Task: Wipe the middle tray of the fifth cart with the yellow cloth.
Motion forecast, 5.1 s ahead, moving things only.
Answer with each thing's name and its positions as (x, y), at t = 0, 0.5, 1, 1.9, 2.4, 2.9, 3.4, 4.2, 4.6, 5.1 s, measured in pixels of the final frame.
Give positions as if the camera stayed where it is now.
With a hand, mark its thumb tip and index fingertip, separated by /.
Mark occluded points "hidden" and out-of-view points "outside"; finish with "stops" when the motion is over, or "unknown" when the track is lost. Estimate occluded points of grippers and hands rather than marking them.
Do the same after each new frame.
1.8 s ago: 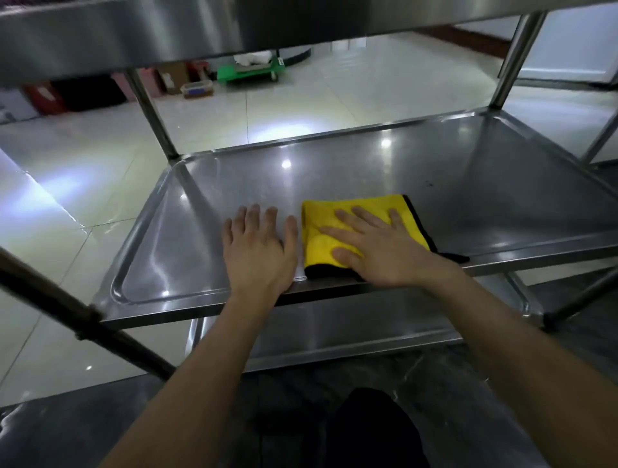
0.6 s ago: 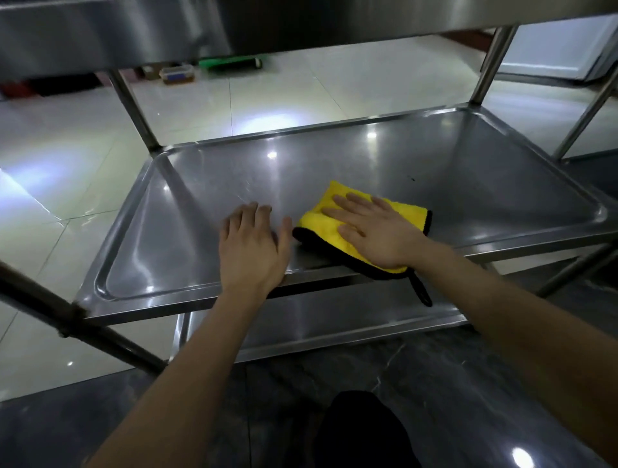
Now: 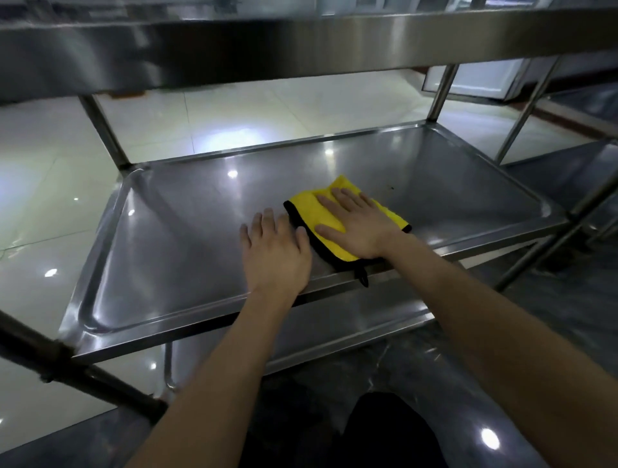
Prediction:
yellow cloth with black trim: (346, 222) (343, 224) (384, 211) (395, 194) (384, 180) (447, 199) (475, 196) (465, 193) (476, 175) (484, 182)
left hand: (298, 227)/(280, 214) (301, 234)/(282, 221) (319, 213)/(295, 207) (352, 201)/(329, 198) (356, 198)/(333, 197) (350, 196)/(326, 200) (422, 193)/(388, 186) (423, 191)/(388, 184) (426, 202)/(391, 187) (421, 193)/(389, 183)
right hand: (317, 227)/(320, 193) (317, 229)/(314, 200) (363, 212)/(356, 182) (373, 201)/(360, 182) (361, 183)/(355, 164) (429, 208)/(417, 185) (452, 201)/(446, 180) (445, 203)/(433, 183) (453, 178)/(448, 160) (459, 186)/(452, 168)

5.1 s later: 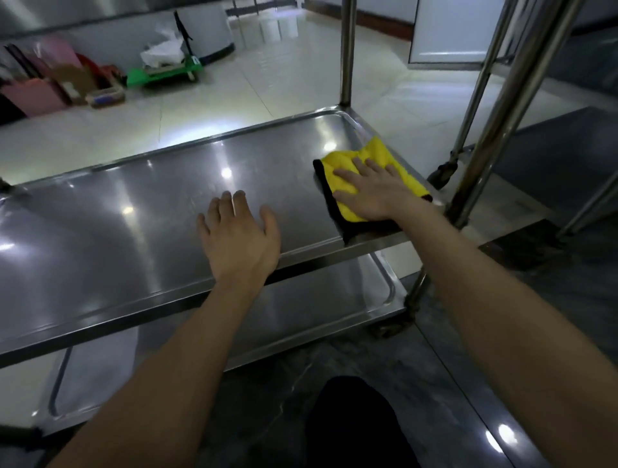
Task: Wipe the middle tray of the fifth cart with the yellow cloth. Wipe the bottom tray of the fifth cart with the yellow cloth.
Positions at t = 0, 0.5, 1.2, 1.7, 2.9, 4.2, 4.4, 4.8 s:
yellow cloth with black trim: (370, 183) (376, 190) (309, 265) (188, 338) (158, 357) (180, 320) (128, 343) (222, 311)
left hand: (260, 209)/(237, 197) (266, 188)/(251, 185) (172, 327)/(178, 309) (95, 397)/(98, 384) (27, 378)/(20, 379) (13, 378)/(8, 389) (13, 378)/(9, 390) (14, 372)/(17, 382)
right hand: (334, 191)/(336, 167) (350, 197)/(346, 181) (312, 285)/(307, 256) (182, 333)/(197, 320) (128, 388)/(138, 351) (159, 338)/(164, 310) (94, 364)/(105, 337) (201, 320)/(206, 298)

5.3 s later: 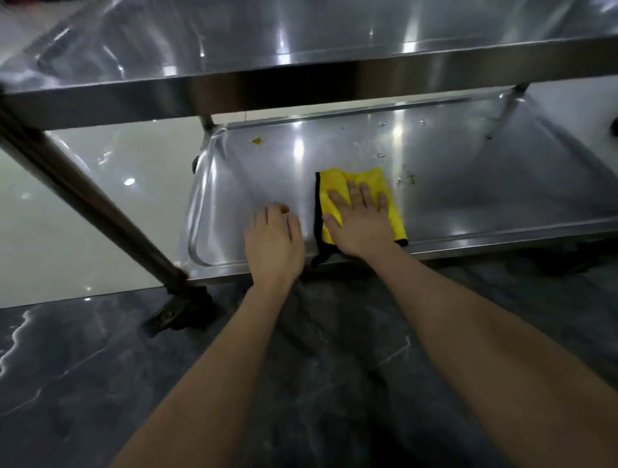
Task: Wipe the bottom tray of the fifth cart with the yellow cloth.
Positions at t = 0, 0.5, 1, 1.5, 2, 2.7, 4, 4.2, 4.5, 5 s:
yellow cloth with black trim: (359, 209) (353, 209) (423, 199) (459, 194) (467, 196) (499, 200) (569, 190) (515, 199) (593, 190) (461, 193)
left hand: (288, 216)/(286, 214) (299, 211)/(289, 210) (310, 212)/(294, 210) (304, 213)/(289, 206) (440, 201)/(416, 190) (436, 201)/(407, 190) (447, 198)/(422, 183) (432, 203)/(410, 191) (436, 201)/(410, 187) (345, 208)/(325, 200)
right hand: (328, 215)/(336, 190) (328, 219)/(330, 192) (387, 200)/(397, 177) (431, 201)/(431, 181) (434, 202)/(436, 182) (487, 207)/(478, 186) (539, 186)/(540, 168) (496, 211)/(484, 191) (560, 186)/(561, 168) (438, 198)/(432, 177)

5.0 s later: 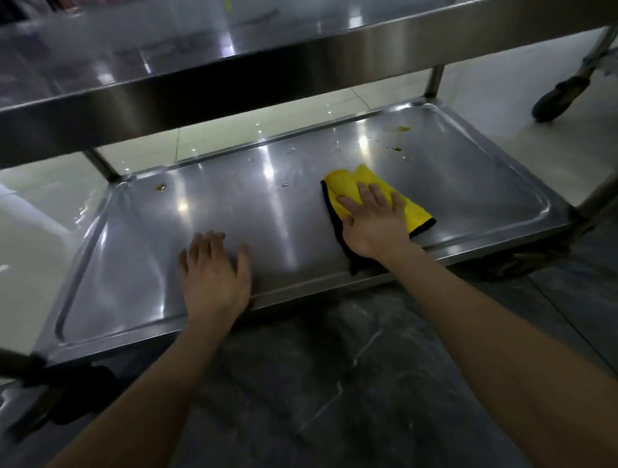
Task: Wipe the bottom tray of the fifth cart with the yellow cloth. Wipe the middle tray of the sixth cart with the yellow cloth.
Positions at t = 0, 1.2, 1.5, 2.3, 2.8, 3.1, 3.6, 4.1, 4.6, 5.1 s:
yellow cloth with black trim: (373, 208) (138, 318) outside hidden hidden hidden outside outside outside outside
left hand: (239, 247)/(222, 240) (91, 380)/(101, 344) outside unknown
right hand: (348, 218)/(342, 196) (189, 330)/(142, 312) outside unknown

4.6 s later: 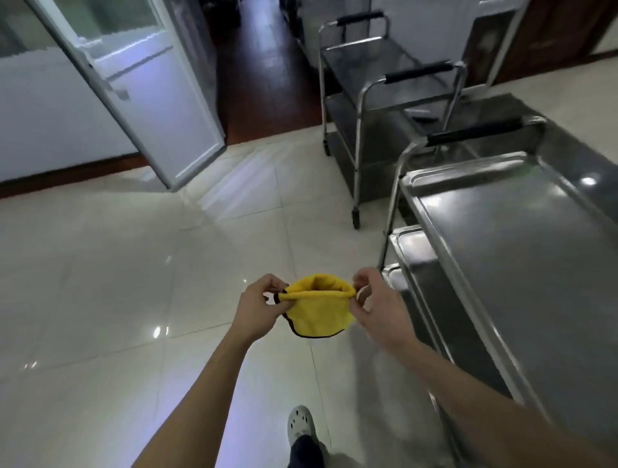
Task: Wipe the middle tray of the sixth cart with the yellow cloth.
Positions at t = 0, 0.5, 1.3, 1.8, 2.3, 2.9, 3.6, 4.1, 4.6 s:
yellow cloth with black trim: (318, 306) (376, 263) (362, 259) (380, 283) (392, 292) (397, 296) (410, 287) (402, 288) (415, 282)
left hand: (290, 305)/(287, 296) (362, 252)/(361, 244) (361, 250)/(363, 247) (379, 273)/(382, 270) (399, 279)/(404, 273) (393, 259)/(391, 259) (389, 257)/(386, 259) stops
right hand: (350, 301)/(354, 283) (400, 274)/(414, 262) (365, 271)/(375, 271) (382, 297)/(388, 297) (402, 297)/(409, 297) (388, 286)/(402, 284) (401, 276)/(415, 275) (393, 274)/(405, 272) (403, 271)/(415, 267)

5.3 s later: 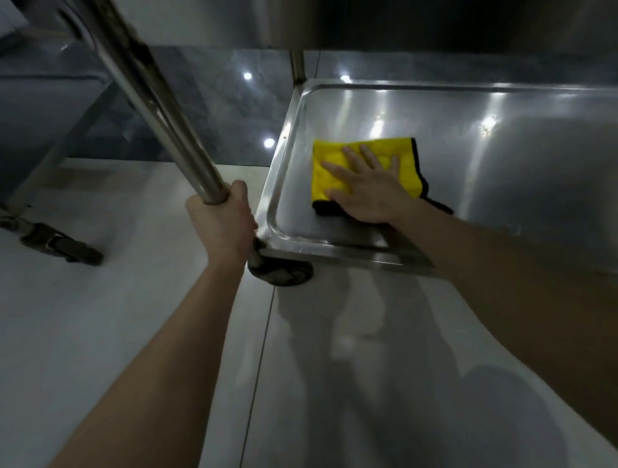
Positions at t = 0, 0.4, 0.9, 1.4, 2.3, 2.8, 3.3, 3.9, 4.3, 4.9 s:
yellow cloth with black trim: (367, 177) (378, 209) (412, 214) (440, 208) (539, 209) (502, 196) (510, 166) (505, 132) (568, 221) outside
left hand: (238, 191)/(234, 213) (261, 200)/(215, 206) (333, 209)/(323, 195) (344, 206)/(321, 181) (461, 199)/(428, 169) (461, 200)/(426, 167) (459, 197)/(427, 163) (460, 196)/(429, 164) (453, 196)/(424, 165) outside/(588, 192)
right hand: (327, 190)/(325, 160) (339, 197)/(366, 173) (374, 227)/(383, 186) (390, 218)/(394, 182) (507, 210)/(500, 183) (474, 200)/(461, 175) (476, 165)/(467, 142) (468, 137)/(462, 117) (538, 230)/(526, 197) outside

